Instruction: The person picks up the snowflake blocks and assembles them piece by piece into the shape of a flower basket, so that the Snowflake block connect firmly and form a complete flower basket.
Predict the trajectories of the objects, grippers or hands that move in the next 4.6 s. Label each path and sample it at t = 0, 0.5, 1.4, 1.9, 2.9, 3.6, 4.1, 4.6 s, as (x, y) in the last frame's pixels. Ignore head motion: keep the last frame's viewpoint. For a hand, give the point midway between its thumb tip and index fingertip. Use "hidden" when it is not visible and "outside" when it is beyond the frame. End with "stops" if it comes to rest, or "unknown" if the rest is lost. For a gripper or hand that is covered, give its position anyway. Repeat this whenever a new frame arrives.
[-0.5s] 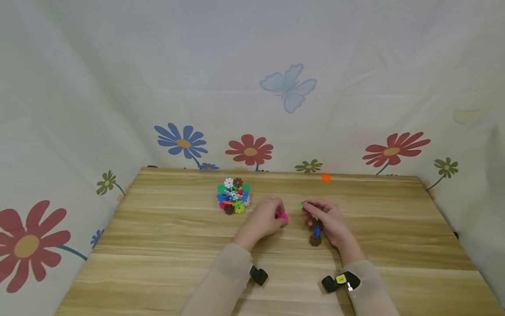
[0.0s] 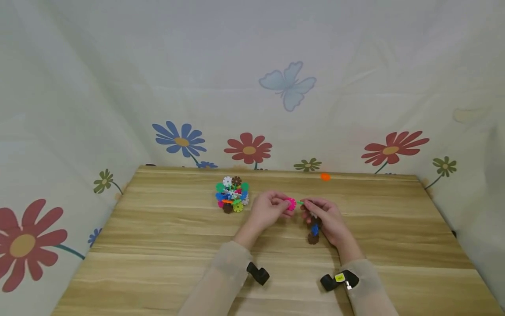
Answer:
pink snowflake block: (291, 204) (290, 207) (295, 210) (300, 204) stops
purple snowflake block: hidden hidden hidden (275, 208) (293, 202) stops
left hand: (284, 199) (285, 201) (289, 205) (270, 205) (286, 204) stops

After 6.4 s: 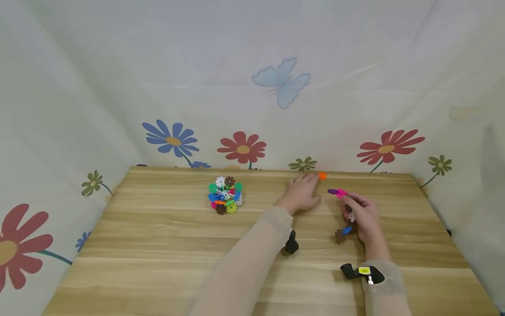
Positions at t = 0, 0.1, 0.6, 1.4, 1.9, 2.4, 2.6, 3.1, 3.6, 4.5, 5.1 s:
pink snowflake block: (340, 193) (340, 193) (333, 194) (300, 205) (300, 206) (302, 208) (302, 209) (300, 210) (302, 209) (318, 203) (305, 205)
purple snowflake block: (332, 191) (332, 191) (325, 193) (292, 206) (292, 208) (293, 211) (293, 213) (293, 215) (296, 213) (311, 206) (297, 210)
orange snowflake block: (322, 176) (322, 176) (303, 202) (274, 216) (283, 210) (285, 214) (286, 215) (285, 218) (287, 216) (303, 207) (287, 212)
curved chain of snowflake blocks: (350, 217) (350, 216) (343, 218) (315, 228) (315, 230) (316, 232) (316, 231) (319, 231) (319, 229) (333, 224) (328, 227)
multicolored snowflake block basket body: (226, 196) (226, 196) (226, 196) (226, 196) (226, 196) (226, 196) (226, 196) (226, 196) (226, 196) (270, 213) (291, 223)
left hand: (313, 183) (315, 184) (301, 200) (269, 211) (277, 206) (278, 210) (280, 211) (276, 212) (213, 176) (258, 200) (283, 214)
right hand: (333, 193) (333, 193) (326, 195) (292, 202) (289, 205) (289, 210) (289, 210) (290, 210) (293, 210) (309, 203) (297, 206)

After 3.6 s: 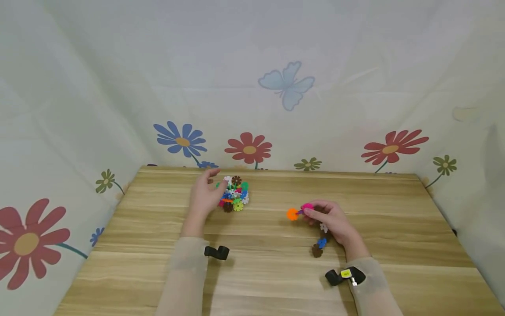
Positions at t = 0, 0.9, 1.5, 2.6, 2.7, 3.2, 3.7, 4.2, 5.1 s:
pink snowflake block: (307, 208) (323, 202) (310, 203) (286, 188) (287, 188) (277, 185) (269, 191) (268, 191) (270, 197)
purple snowflake block: (301, 212) (316, 204) (302, 208) (282, 194) (284, 195) (274, 193) (268, 198) (266, 198) hidden
orange snowflake block: (293, 214) (308, 205) (293, 209) (280, 199) (281, 201) (273, 201) (268, 204) stops
curved chain of snowflake blocks: (324, 227) (337, 222) (332, 224) (311, 190) (312, 192) (300, 182) (293, 185) (292, 186) (294, 190)
multicolored snowflake block basket body: (233, 194) (276, 211) (297, 221) (296, 220) (296, 220) (290, 217) (286, 211) stops
left hand: (220, 175) (264, 198) (289, 212) (273, 198) (273, 198) (267, 200) (261, 203) stops
right hand: (298, 209) (314, 201) (302, 204) (312, 214) (311, 215) (303, 204) stops

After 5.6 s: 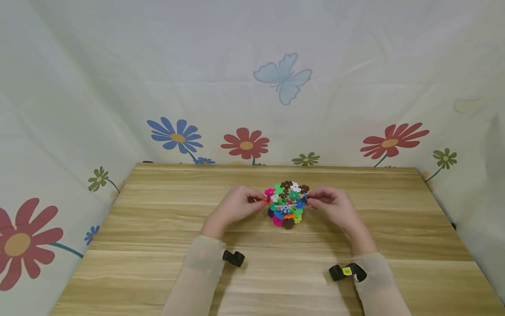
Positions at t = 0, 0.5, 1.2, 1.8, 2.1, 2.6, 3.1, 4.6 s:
right hand: (303, 198) (303, 201) (302, 205) (301, 206) stops

